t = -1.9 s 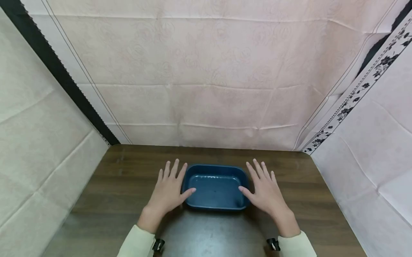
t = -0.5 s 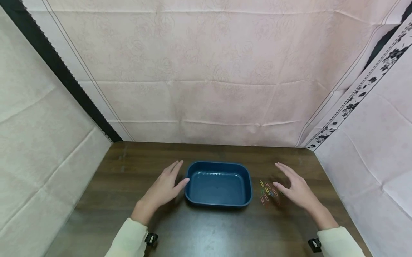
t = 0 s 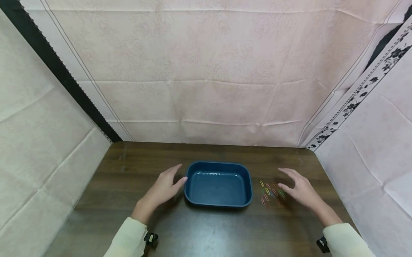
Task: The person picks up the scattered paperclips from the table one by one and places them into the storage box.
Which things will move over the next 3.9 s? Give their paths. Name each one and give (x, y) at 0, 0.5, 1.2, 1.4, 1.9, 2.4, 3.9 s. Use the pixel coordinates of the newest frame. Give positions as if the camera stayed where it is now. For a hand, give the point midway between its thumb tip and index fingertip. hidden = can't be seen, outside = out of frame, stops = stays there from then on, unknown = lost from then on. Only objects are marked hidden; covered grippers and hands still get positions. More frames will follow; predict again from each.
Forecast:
left hand: (183, 171) (181, 173) (185, 177) stops
right hand: (278, 176) (276, 179) (273, 184) stops

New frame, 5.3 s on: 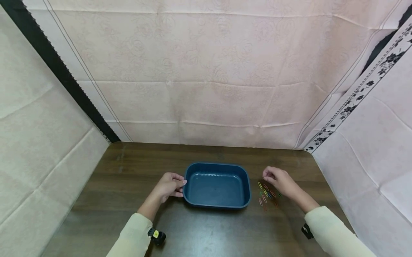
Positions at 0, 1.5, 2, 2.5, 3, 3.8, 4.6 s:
red paperclip: (263, 178) (228, 180) (218, 183) (211, 186) (205, 189) (198, 193) (198, 195)
right hand: (262, 177) (226, 179) (217, 182) (210, 185) (203, 188) (195, 193) (194, 196)

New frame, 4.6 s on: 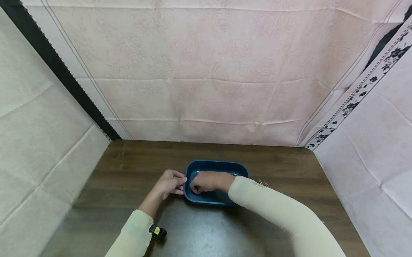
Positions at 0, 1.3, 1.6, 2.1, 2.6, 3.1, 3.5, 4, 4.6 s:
right hand: (195, 194) (198, 187) (202, 185) (207, 185) (215, 179) (227, 174) (235, 171) (250, 170) (261, 174)

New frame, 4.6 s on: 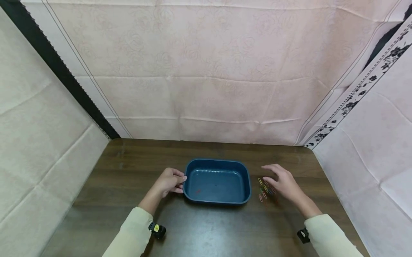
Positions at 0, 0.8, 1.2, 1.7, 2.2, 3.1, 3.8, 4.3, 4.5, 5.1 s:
yellow paperclip: (260, 181) (260, 181) (260, 180) (259, 180) (258, 179) (259, 181) (259, 180) (259, 176) (259, 173) (252, 169)
right hand: (261, 173) (258, 181) (258, 181) (259, 181) (259, 181) (259, 181) (260, 181) (260, 177) (260, 174) (253, 170)

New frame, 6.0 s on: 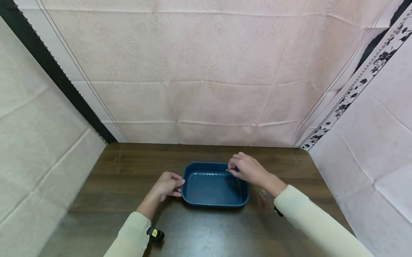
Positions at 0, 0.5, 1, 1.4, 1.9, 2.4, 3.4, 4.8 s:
yellow paperclip: (228, 170) (216, 173) (207, 178) (200, 181) (195, 185) stops
right hand: (229, 170) (217, 173) (207, 177) (200, 180) (195, 184) (192, 186) (192, 189) (204, 178)

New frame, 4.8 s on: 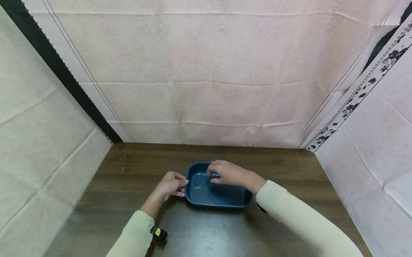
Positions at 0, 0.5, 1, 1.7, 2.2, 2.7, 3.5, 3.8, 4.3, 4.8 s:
right hand: (208, 179) (217, 177) (232, 176) (252, 179) (266, 179) (276, 186) (282, 196) stops

